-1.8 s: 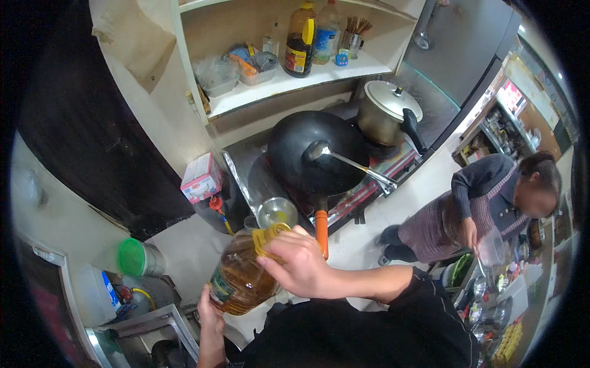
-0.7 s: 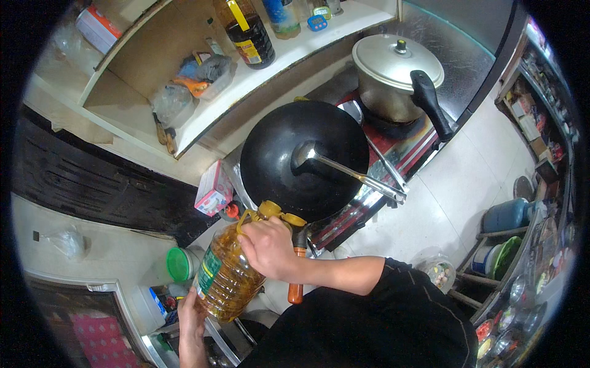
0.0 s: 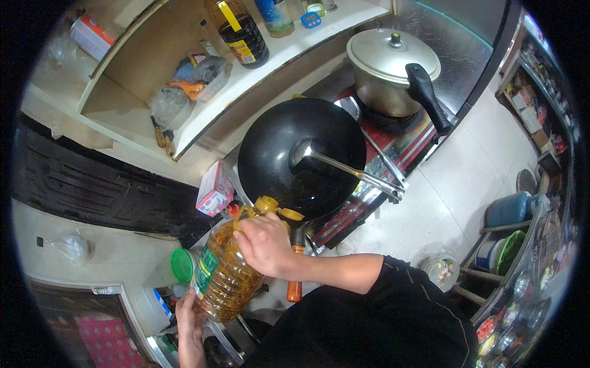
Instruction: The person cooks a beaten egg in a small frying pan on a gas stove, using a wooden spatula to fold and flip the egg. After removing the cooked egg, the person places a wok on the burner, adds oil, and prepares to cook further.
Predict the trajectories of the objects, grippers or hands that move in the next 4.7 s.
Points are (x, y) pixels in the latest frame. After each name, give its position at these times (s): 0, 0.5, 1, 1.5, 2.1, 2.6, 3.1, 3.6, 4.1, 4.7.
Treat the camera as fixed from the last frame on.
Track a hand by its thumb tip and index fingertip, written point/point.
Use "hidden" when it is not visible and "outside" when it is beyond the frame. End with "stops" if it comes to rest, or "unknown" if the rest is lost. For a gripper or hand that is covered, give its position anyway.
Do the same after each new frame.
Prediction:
large clear jug of golden cooking oil: (230, 268) (230, 267) (228, 266) (229, 263) (287, 229) (430, 303) (413, 296) (413, 304) stops
left hand: (191, 290)/(200, 295) (192, 290)/(202, 294) (186, 289)/(197, 294) (192, 288)/(202, 284) (238, 267)/(260, 250) (220, 270)/(243, 261) (266, 279)/(267, 287) (266, 267)/(265, 280) (245, 279)/(271, 286) (302, 255)/(312, 257)
right hand: (239, 233)/(243, 231) (236, 230)/(241, 231) (238, 228)/(243, 227) (216, 229)/(222, 229) unknown

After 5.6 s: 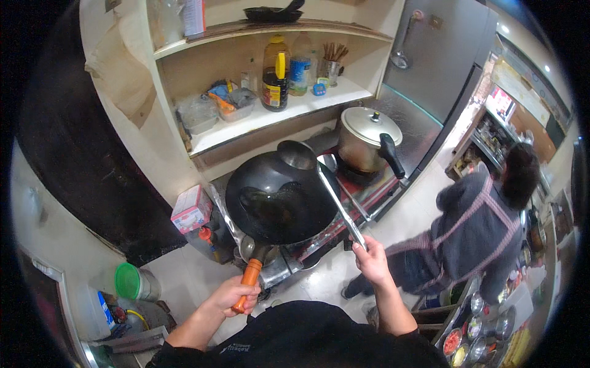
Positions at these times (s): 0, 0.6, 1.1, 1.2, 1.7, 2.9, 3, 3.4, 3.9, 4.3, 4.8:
black wok with orange handle: (282, 197) (295, 196) (298, 188) (298, 188) (297, 186) (303, 191) (301, 189) stops
long-handled steel ladle: (328, 189) (339, 209) (341, 219) (340, 220) (337, 225) (321, 220) (322, 219) (335, 215) (333, 210) (326, 211) (325, 214)
left hand: (258, 290)/(255, 288) (271, 279)/(267, 279) (288, 264)/(290, 265) (288, 263)/(295, 264) (279, 259)/(288, 268) (278, 252)/(298, 263) (283, 252)/(289, 262) (288, 259)/(305, 267) (290, 261)/(306, 269) (291, 261)/(306, 269) (286, 258)/(299, 264)
right hand: (353, 245)/(350, 240) (365, 258)/(365, 253) (357, 261)/(359, 255) (352, 265)/(355, 260) (344, 265)/(346, 261) (331, 259)/(334, 252) (333, 258)/(336, 251) (350, 257)/(354, 249) (351, 239)/(354, 234) (350, 237)/(350, 229) (344, 241)/(346, 232)

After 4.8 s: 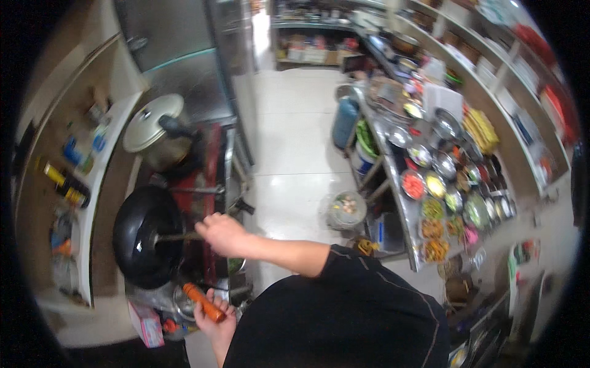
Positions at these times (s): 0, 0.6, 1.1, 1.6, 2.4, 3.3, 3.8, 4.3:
left hand: (196, 300)/(210, 291) (193, 299)/(207, 290) (199, 302)/(213, 292) (200, 316)/(215, 308) (251, 267)/(254, 272) (307, 88)/(304, 88) (416, 84)/(414, 74) (416, 80)/(417, 71)
right hand: (214, 239)/(207, 230) (248, 232)/(248, 213) (342, 263)/(347, 261) (347, 264)/(349, 262) (310, 219)/(311, 219) (347, 143)/(341, 151) (327, 140)/(320, 142) (312, 119)/(307, 123)

